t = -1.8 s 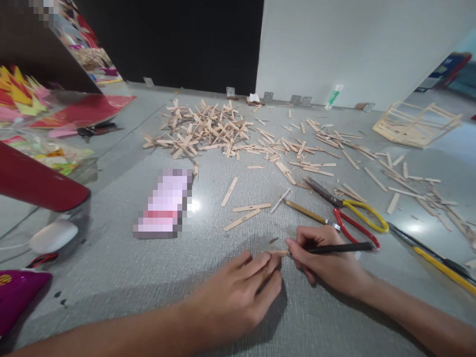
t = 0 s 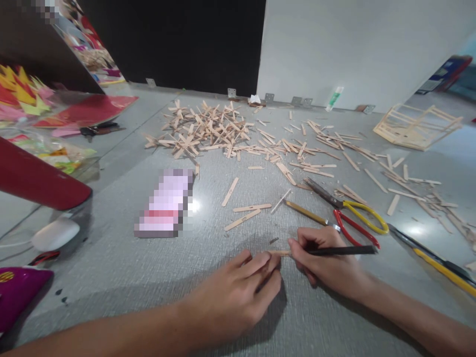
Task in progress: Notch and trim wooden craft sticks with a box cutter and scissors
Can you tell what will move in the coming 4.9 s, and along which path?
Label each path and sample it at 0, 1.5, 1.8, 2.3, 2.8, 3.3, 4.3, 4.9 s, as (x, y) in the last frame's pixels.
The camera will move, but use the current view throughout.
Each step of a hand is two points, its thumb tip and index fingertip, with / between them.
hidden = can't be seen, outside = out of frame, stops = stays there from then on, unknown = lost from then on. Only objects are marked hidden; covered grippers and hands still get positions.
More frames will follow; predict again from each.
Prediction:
black pen: (336, 251) (339, 252) (329, 250) (326, 250) (327, 251) (329, 249) stops

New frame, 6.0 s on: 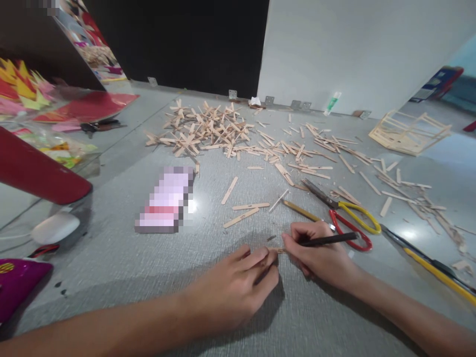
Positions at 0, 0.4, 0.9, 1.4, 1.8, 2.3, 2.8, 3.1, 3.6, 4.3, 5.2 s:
wooden craft stick: (279, 251) (280, 251) (282, 252) (278, 268) (274, 268) (274, 268) (274, 268) (274, 268) (274, 268) (278, 265) (279, 263)
black pen: (324, 240) (325, 239) (333, 226) (336, 226) (321, 230) (303, 197) stops
left hand: (268, 281)/(274, 270) (269, 283)/(274, 271) (268, 285)/(274, 271) (258, 259)/(272, 262) (247, 245)/(260, 236) (249, 243)/(262, 242) (239, 242)/(257, 230) (239, 240)/(251, 214) (239, 243)/(255, 215) (254, 252)/(257, 263) (263, 245)/(262, 256)
right hand: (281, 237)/(302, 258) (282, 237)/(303, 257) (286, 223)/(304, 242) (286, 221)/(301, 240) (310, 208)/(298, 196) (364, 170)/(369, 143) (359, 179)/(362, 152) (343, 179)/(342, 197) (331, 187)/(330, 194) (334, 206)/(313, 204) (338, 217)/(325, 220)

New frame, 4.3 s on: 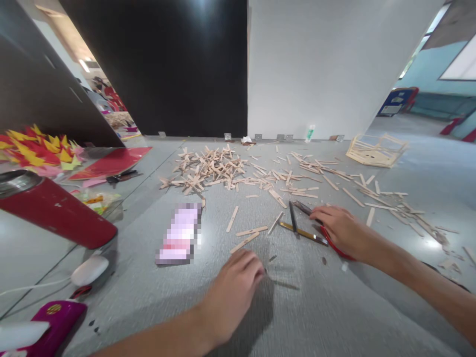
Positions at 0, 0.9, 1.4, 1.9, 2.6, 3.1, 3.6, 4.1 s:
wooden craft stick: (278, 279) (276, 274) (272, 283) (273, 283) (277, 267) (277, 268) (278, 270) (276, 266)
large yellow and black box cutter: (439, 274) (439, 274) (439, 274) (439, 274) (408, 279) (370, 286) (369, 276) (326, 263)
left hand: (258, 272)/(262, 282) (263, 262)/(265, 273) (257, 275)/(270, 270) (247, 317)/(276, 295) (259, 302)/(283, 277) (258, 305)/(283, 278) (263, 307)/(285, 280) (275, 310)/(286, 275)
right hand: (322, 222)/(306, 222) (328, 231)/(318, 235) (351, 222)/(329, 217) (408, 239)/(417, 249) unknown

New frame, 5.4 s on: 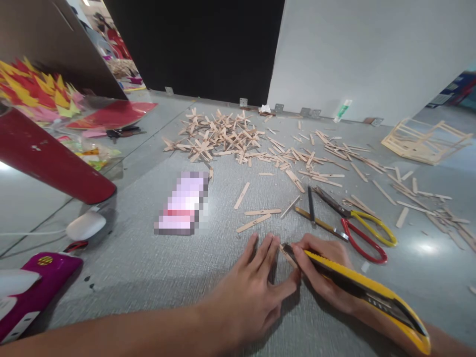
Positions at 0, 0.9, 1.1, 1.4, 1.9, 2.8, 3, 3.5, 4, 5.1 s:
large yellow and black box cutter: (361, 289) (366, 293) (366, 292) (371, 289) (360, 281) (356, 280) (358, 279) (364, 282) (361, 268) (363, 282)

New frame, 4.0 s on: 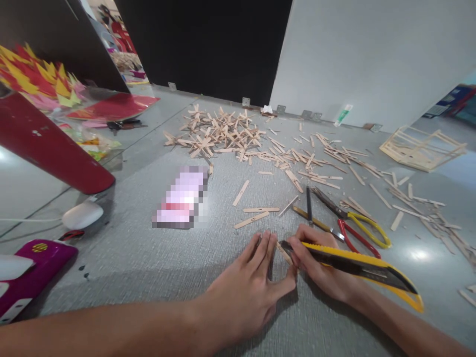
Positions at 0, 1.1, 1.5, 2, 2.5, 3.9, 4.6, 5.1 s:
wooden craft stick: (285, 254) (284, 254) (285, 254) (285, 255) (286, 254) (286, 254) (288, 264) (287, 253)
large yellow and black box cutter: (356, 266) (358, 280) (361, 265) (351, 263) (351, 264) (363, 261) (359, 268) (382, 267)
left hand: (278, 298)/(295, 265) (273, 295)/(294, 266) (272, 294)/(295, 268) (271, 295)/(296, 265) (271, 295)/(296, 265) (269, 298)/(295, 267) (280, 295)/(292, 276) (275, 315)/(296, 287)
right hand: (287, 236)/(301, 260) (288, 242)/(306, 264) (290, 237)/(307, 263) (287, 238)/(301, 261) (287, 238)/(298, 260) (295, 234)/(305, 259) (295, 235)/(300, 253) (311, 230)/(307, 249)

